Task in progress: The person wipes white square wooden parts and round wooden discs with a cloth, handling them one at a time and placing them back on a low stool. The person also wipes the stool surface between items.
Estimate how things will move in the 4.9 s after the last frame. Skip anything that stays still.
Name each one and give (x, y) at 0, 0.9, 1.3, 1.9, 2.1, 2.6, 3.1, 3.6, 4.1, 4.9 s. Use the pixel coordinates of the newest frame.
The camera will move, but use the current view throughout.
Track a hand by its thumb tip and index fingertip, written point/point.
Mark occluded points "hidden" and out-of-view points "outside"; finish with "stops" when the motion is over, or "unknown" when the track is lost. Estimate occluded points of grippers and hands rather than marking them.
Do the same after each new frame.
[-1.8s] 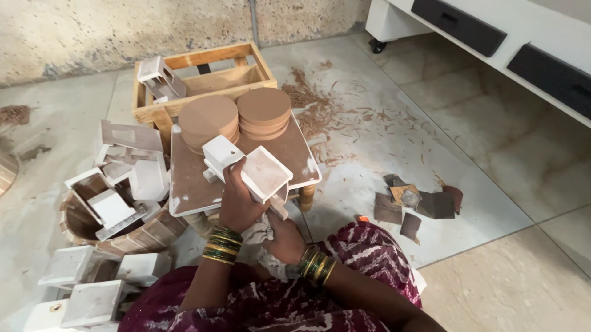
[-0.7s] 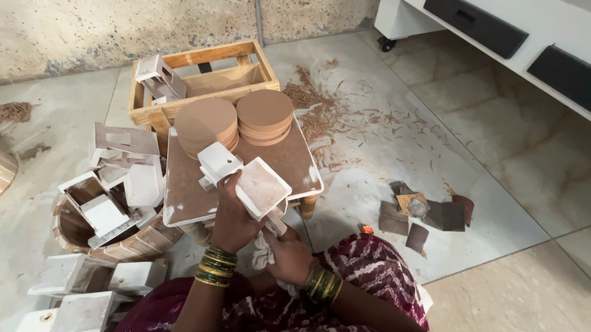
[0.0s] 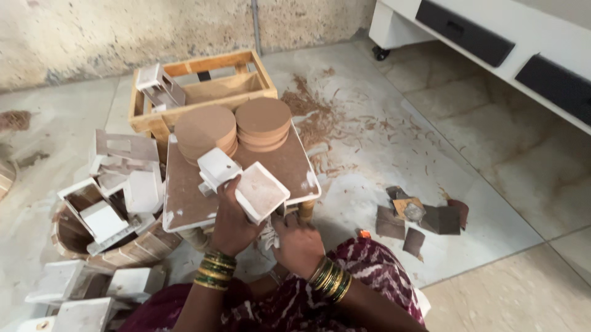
white wooden toy vehicle body: (248, 186) (247, 185) (247, 187) (247, 187) (246, 188) (245, 186) (246, 186) (250, 184) (252, 187) (185, 200)
off-white wiping cloth: (271, 236) (306, 242) (306, 242) (280, 246) (302, 229) (283, 238) (286, 242) (306, 242) (301, 250) (290, 255)
left hand: (268, 216)/(236, 174) (263, 219)/(235, 173) (264, 218)/(236, 175) (266, 218)/(235, 175) (267, 219)/(234, 177) (263, 219)/(236, 177) (263, 222)/(235, 178) (268, 219)/(237, 175) (271, 227)/(240, 181) (150, 192)/(138, 192)
right hand: (275, 246)/(275, 216) (275, 247)/(266, 225) (275, 246)/(267, 229) (295, 263)/(298, 229) (310, 240)/(311, 211) (285, 225)/(280, 219) (290, 236)/(281, 212) (303, 229)/(293, 219) (301, 250)/(291, 230) (294, 261)/(282, 241)

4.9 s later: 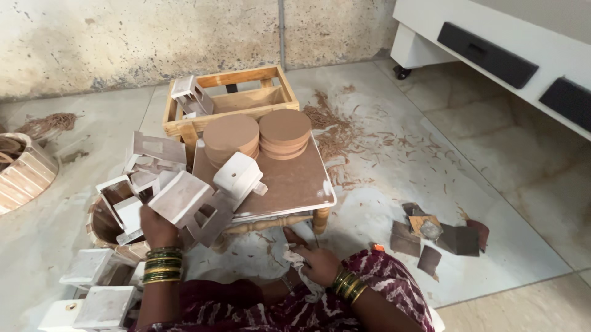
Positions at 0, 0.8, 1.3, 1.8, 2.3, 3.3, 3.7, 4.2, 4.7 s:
white wooden toy vehicle body: (205, 201) (199, 207) (213, 193) stops
off-white wiping cloth: (298, 262) (285, 268) (286, 270) (274, 250) (266, 209) (257, 202) (237, 211) (235, 213) (207, 211)
left hand: (174, 191)/(163, 191) (210, 238)/(154, 219) (199, 216)/(159, 177) (197, 214)/(162, 200) (196, 214)/(168, 200) (173, 219)/(165, 202) (173, 218)/(166, 202) (179, 216)/(167, 204) (180, 215)/(166, 202)
right hand: (302, 269)/(291, 248) (293, 280)/(282, 260) (294, 281)/(277, 267) (286, 261)/(274, 240) (239, 221)/(234, 212) (262, 212)/(258, 199) (218, 235)/(207, 225) (234, 240)/(227, 231) (207, 238)/(193, 220)

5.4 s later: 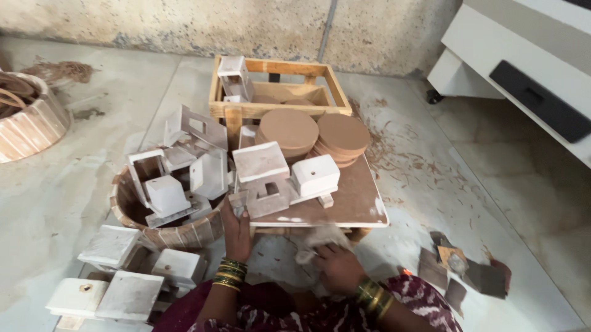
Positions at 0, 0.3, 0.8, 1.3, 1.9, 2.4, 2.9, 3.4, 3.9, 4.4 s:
white wooden toy vehicle body: (281, 183) (280, 186) (283, 184) (283, 184) (286, 179) (273, 192) (74, 244) (110, 237) stops
off-white wiping cloth: (319, 242) (336, 263) (348, 263) (355, 263) (337, 259) (333, 266) (328, 271) (326, 277) (319, 269) (327, 274)
left hand: (246, 206)/(228, 186) (244, 208)/(221, 187) (305, 264)/(295, 250) (325, 259)/(314, 239) (278, 181)/(252, 139) (267, 225)/(225, 191) (125, 253)/(45, 289) (148, 247)/(79, 265) (251, 243)/(207, 226) (329, 150)/(304, 108)
right hand: (324, 275)/(314, 261) (339, 289)/(332, 259) (350, 272)/(350, 251) (356, 269)/(359, 246) (338, 271)/(334, 247) (321, 265)/(315, 242) (322, 271)/(316, 249) (321, 275)/(313, 253) (324, 281)/(316, 259) (323, 280)/(314, 260)

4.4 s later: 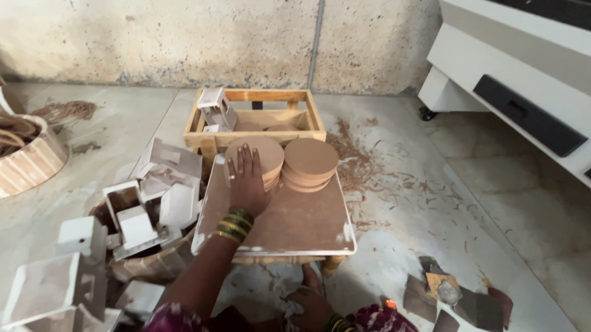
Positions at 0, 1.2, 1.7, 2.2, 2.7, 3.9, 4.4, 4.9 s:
off-white wiping cloth: (292, 312) (295, 306) (312, 216) (237, 211) (336, 209) (246, 305) (265, 253) (289, 257)
low brown-topped wooden stool: (275, 205) (275, 205) (275, 205) (275, 205) (275, 205) (276, 241) (281, 235) (281, 235)
round brown wooden disc: (256, 154) (202, 229) (189, 227) (201, 241) (229, 250) (225, 257) (247, 259) (249, 265)
left hand: (284, 181)/(254, 141) (188, 239)/(197, 251) (158, 242)/(172, 234) (156, 240)/(179, 226) (193, 234)/(213, 230) (188, 253)/(207, 248) (216, 254)/(236, 247) (204, 262)/(233, 253)
right hand: (287, 319)/(279, 296) (293, 310)/(290, 288) (314, 221)/(314, 200) (237, 221)/(236, 209) (331, 213)/(339, 201) (243, 284)/(239, 260) (271, 281)/(269, 263) (281, 246)/(281, 232)

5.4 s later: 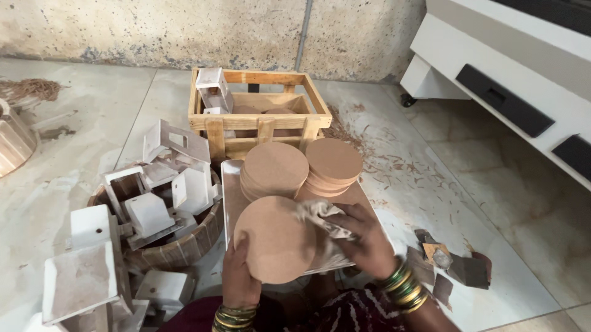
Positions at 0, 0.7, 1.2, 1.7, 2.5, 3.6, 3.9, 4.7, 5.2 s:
off-white wiping cloth: (323, 218) (357, 221) (352, 217) (352, 218) (329, 239) (332, 267) (331, 226) (351, 225) (345, 230)
round brown wooden disc: (275, 239) (263, 243) (272, 242) stops
round brown wooden disc: (276, 165) (276, 165) (276, 165) (276, 170) (300, 242) (312, 260) (333, 282) (251, 254) (249, 243)
left hand: (256, 248)/(253, 226) (243, 235)/(228, 218) (300, 223)/(265, 184) (308, 184)/(292, 154) (276, 238)/(285, 236) (275, 262)/(290, 254) (303, 271)/(307, 257) (226, 262)/(209, 246) (221, 247)/(207, 232)
right hand: (335, 242)/(325, 219) (357, 225)/(359, 212) (355, 231)/(357, 214) (355, 230)/(356, 214) (338, 252)/(333, 237) (347, 291)/(338, 272) (334, 250)/(334, 230) (351, 237)/(352, 216) (347, 242)/(350, 224)

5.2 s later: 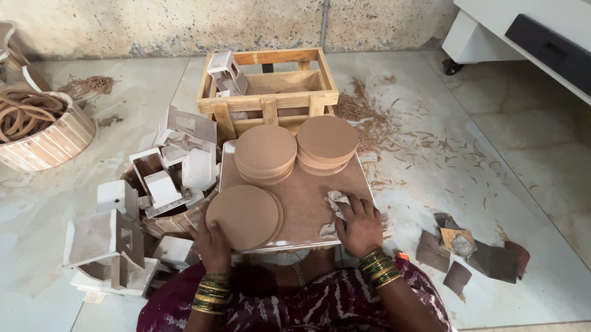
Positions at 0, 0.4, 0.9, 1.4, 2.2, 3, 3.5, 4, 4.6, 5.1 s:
off-white wiping cloth: (336, 208) (336, 209) (334, 208) (336, 208) (313, 205) (340, 256) (339, 198) (344, 207) stops
round brown wooden disc: (266, 148) (266, 148) (266, 147) (267, 150) (313, 252) (288, 247) (296, 262) (248, 217) stops
left hand: (213, 218)/(205, 205) (226, 219)/(207, 207) (287, 171)/(269, 139) (274, 169)/(273, 150) (279, 242)/(288, 231) (251, 238)/(262, 222) (261, 245)/(260, 225) (217, 211)/(207, 198) (277, 190)/(258, 154) (277, 170)/(279, 155)
right hand: (338, 220)/(342, 203) (338, 221)/(341, 203) (338, 221)/(340, 202) (337, 220)/(340, 202) (319, 229)/(320, 214) (339, 269)/(329, 244) (339, 214)/(342, 198) (345, 222)/(352, 203) stops

